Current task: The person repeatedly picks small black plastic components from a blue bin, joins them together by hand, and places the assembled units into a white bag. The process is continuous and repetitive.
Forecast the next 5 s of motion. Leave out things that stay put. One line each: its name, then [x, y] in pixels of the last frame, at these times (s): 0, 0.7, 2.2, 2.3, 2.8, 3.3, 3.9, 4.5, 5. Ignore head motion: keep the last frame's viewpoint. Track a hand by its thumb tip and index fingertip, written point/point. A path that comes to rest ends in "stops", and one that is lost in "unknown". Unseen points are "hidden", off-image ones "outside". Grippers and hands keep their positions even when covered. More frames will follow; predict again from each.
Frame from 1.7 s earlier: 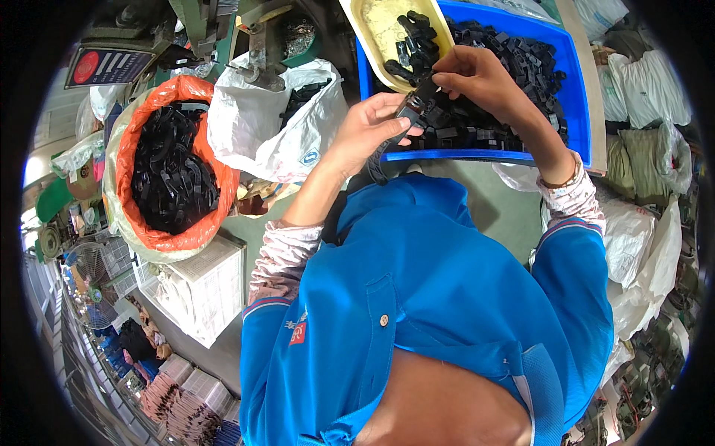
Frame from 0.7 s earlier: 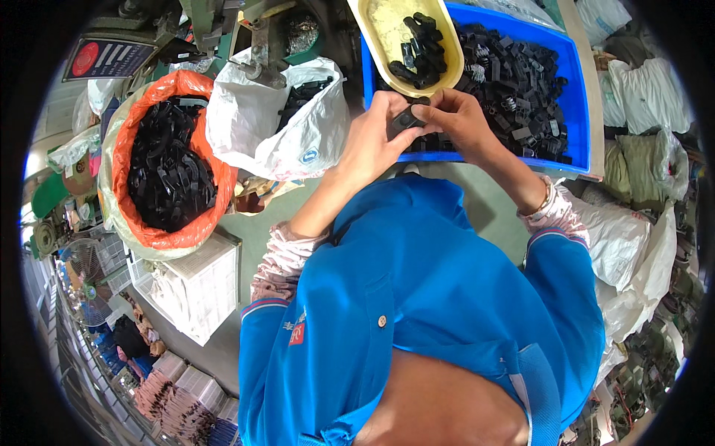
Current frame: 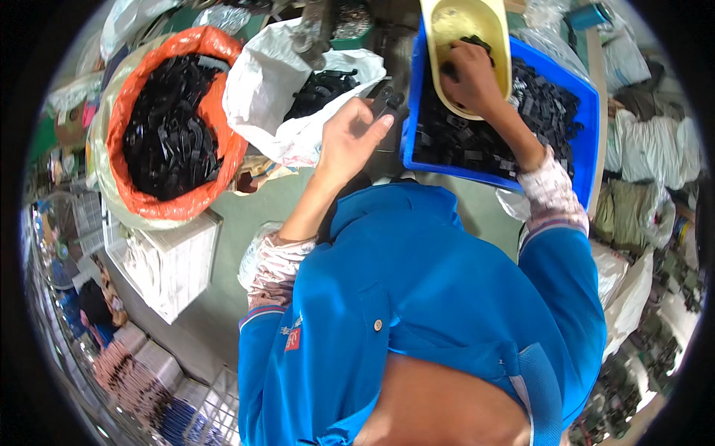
curved black plastic handle: [382, 105] [320, 87] [291, 39] [289, 41] [290, 41] [290, 72] hidden hidden hidden
small black plastic clip: [450, 70] [350, 70] [328, 30] [326, 32] [317, 31] [309, 70] hidden hidden hidden
curved black plastic handle: [213, 62] [213, 62] [213, 62] [213, 62] [213, 62] [213, 62] [218, 79] [237, 107] [394, 109]
left hand: [388, 123]/[367, 127] [324, 105]/[308, 107] [293, 52]/[292, 35] [285, 57]/[283, 44] [281, 57]/[279, 47] [279, 76]/[277, 59] [220, 68]/[203, 73] [219, 98]/[235, 81] [414, 117]/[415, 112]
right hand: [447, 69]/[448, 57] [355, 78]/[350, 62] [329, 41]/[333, 30] [329, 41]/[332, 29] [370, 38]/[357, 23] [374, 33]/[375, 17] [370, 30]/[368, 19] [295, 33]/[298, 33] [510, 123]/[515, 130]

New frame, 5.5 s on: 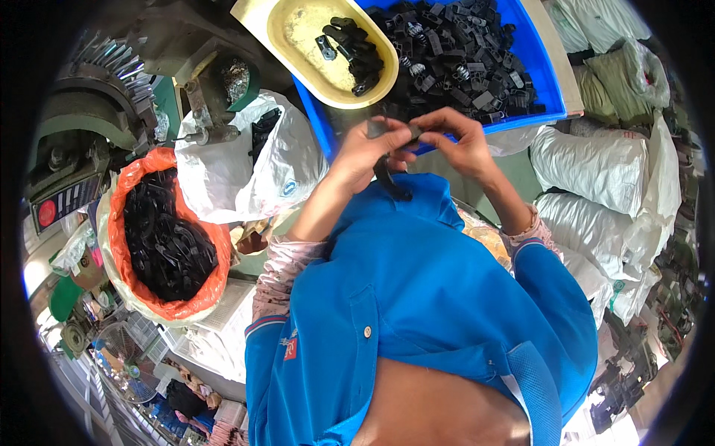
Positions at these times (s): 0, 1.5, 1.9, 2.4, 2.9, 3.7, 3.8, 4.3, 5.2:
curved black plastic handle: [381, 159] [356, 144] [326, 147] [323, 145] [304, 145] [342, 164] [342, 162] [342, 146] [289, 132]
black plastic block: [411, 135] [378, 126] [357, 130] [364, 119] [361, 109] [357, 108] [357, 111] [356, 118] hidden
small black plastic clip: [325, 47] [325, 47] [325, 47] [325, 47] [325, 47] [325, 47] [325, 47] [325, 47] [274, 91]
left hand: [402, 133]/[401, 126] [378, 140]/[366, 119] [359, 132]/[343, 117] [341, 135]/[336, 130] [326, 126]/[318, 115] [356, 148]/[357, 125] [356, 145]/[356, 124] [360, 140]/[353, 123] [308, 141]/[294, 150]
right hand: [424, 136]/[420, 122] [394, 120]/[397, 118] [359, 116]/[357, 109] [376, 114]/[366, 107] [373, 102]/[360, 93] [365, 99]/[356, 89] [364, 101]/[356, 90] [364, 118]/[362, 110] [323, 42]/[323, 34]

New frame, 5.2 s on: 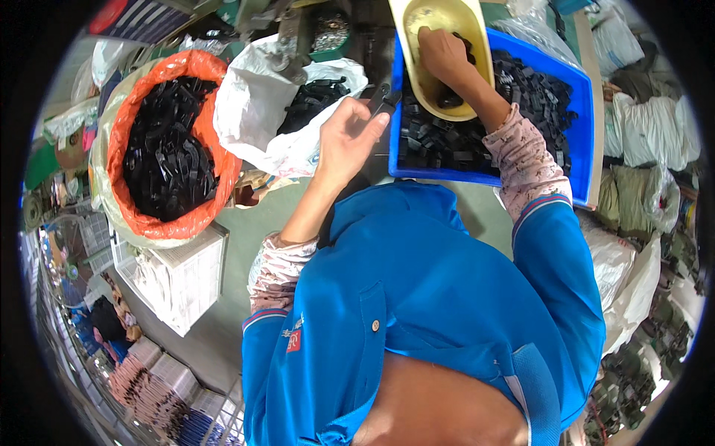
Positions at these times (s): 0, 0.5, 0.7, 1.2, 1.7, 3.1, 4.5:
curved black plastic handle: [379, 106] [318, 99] [292, 97] [267, 81] [261, 65] [263, 63] hidden
small black plastic clip: [374, 64] [334, 74] [312, 79] [283, 67] [274, 55] [277, 52] hidden
left hand: [384, 123]/[365, 124] [323, 114]/[307, 118] [299, 113]/[284, 117] [264, 97]/[264, 78] [255, 81]/[247, 77] [257, 75]/[255, 66] [227, 91]/[215, 82]
right hand: [425, 46]/[428, 40] [357, 68]/[348, 61] [330, 80]/[325, 67] [300, 73]/[294, 60] [286, 65]/[283, 51] [352, 49]/[345, 37] [332, 84]/[351, 58]

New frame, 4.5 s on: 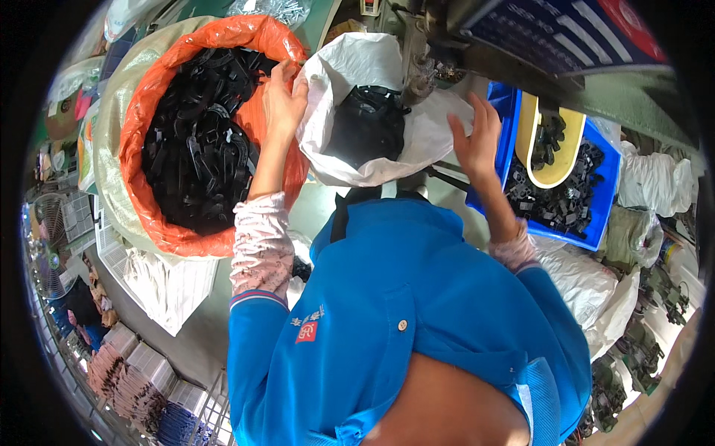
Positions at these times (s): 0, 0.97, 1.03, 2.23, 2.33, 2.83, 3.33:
white woven bag: [378, 114] [369, 120] [365, 122] [397, 141] stops
curved black plastic handle: hidden hidden hidden [218, 177] [356, 191] [552, 190] [552, 187]
small metal springs: hidden hidden hidden [548, 172] [551, 179] [564, 210] [559, 209]
left hand: [305, 79]/[289, 62] [377, 200]/[372, 179] [348, 181]/[343, 165] [190, 172]/[197, 146] [345, 164]/[344, 141] [562, 208]/[559, 199] [562, 201]/[559, 196]
right hand: [447, 118]/[469, 98] [447, 137]/[445, 132] [450, 140]/[449, 134] [545, 176]/[550, 166] [550, 183]/[552, 173] [572, 216]/[565, 203] [563, 214]/[558, 206]

